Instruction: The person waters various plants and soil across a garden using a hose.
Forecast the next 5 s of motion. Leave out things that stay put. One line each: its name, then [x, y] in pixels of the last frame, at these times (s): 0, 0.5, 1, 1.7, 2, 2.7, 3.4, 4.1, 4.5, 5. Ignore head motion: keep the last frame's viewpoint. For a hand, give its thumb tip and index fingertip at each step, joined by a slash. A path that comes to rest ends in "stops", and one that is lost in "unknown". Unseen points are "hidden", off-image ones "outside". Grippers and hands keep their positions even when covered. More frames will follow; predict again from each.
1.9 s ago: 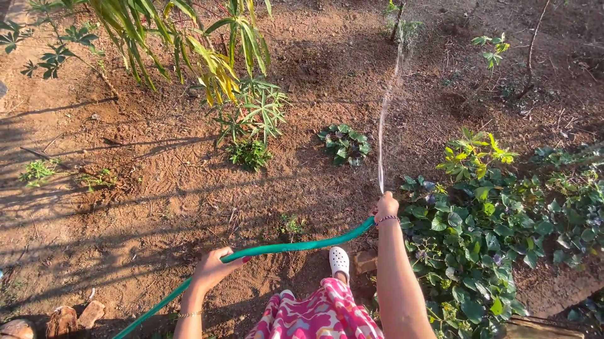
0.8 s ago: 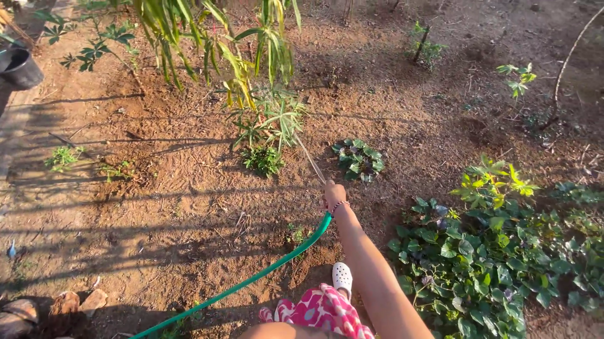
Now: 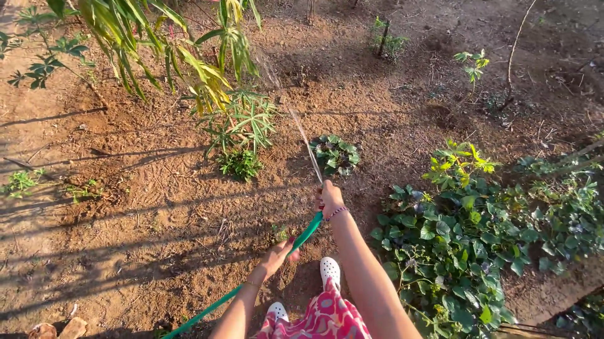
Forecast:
green garden hose: [294, 246] [274, 246] [264, 236] [266, 249] [268, 246] [268, 252] stops
left hand: [294, 245]/[289, 243] [252, 269]/[243, 272] [213, 236]/[208, 253] [214, 251]/[214, 262] [220, 251]/[221, 257] [231, 261]/[230, 263] [231, 259]/[231, 262] [227, 256]/[228, 262] stops
right hand: [324, 182]/[321, 190] [348, 167]/[341, 171] [351, 184]/[340, 186] [352, 189]/[343, 190] [355, 185]/[348, 187] [350, 183]/[343, 185] [352, 185]/[344, 186] [348, 189]/[341, 192] stops

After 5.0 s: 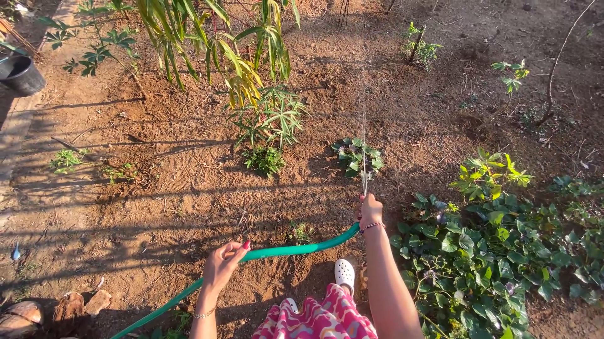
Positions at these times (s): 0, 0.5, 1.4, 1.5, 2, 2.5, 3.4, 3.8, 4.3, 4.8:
green garden hose: [283, 250] [279, 256] [273, 238] [273, 238] [272, 235] [274, 227] [274, 227] [275, 229] [278, 235] [278, 238]
right hand: [369, 195]/[362, 198] [359, 190]/[353, 193] [355, 159]/[348, 164] [355, 156]/[347, 161] [352, 145]/[347, 152] [352, 131]/[346, 137] [352, 133]/[344, 138] [353, 137]/[345, 143] [357, 152]/[351, 162] [358, 156]/[351, 166]

